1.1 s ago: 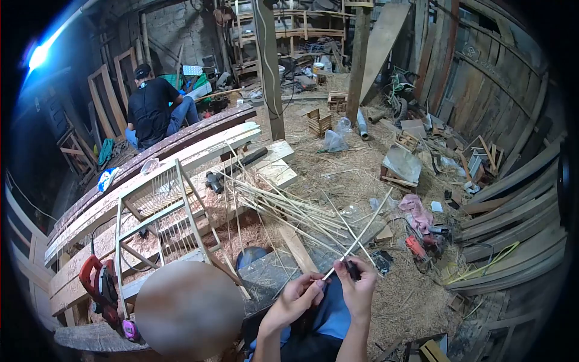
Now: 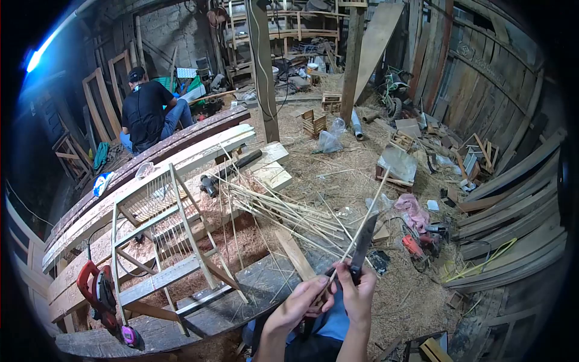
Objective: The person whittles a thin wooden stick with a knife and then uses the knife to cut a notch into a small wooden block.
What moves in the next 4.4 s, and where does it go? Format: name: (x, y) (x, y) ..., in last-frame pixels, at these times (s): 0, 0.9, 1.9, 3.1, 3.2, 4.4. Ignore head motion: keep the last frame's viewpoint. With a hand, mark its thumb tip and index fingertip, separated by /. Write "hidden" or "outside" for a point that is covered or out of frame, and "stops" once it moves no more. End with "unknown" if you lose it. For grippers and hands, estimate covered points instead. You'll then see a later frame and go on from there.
thin wooden stick: (355, 238) (328, 219) (356, 230) (330, 218) (334, 219) (341, 229)
knife with dark handle: (362, 248) (307, 275) (301, 286) (312, 279) (305, 279) (309, 283)
left hand: (322, 275)/(332, 288) (305, 274)/(312, 278) (311, 284)/(314, 269) (305, 275)/(310, 278) (307, 277)/(311, 278) (314, 283)/(314, 285)
right hand: (335, 265)/(332, 267) (317, 280)/(321, 265) (313, 285)/(320, 270) (324, 278)/(329, 269) (320, 280)/(325, 271) (317, 281)/(321, 273)

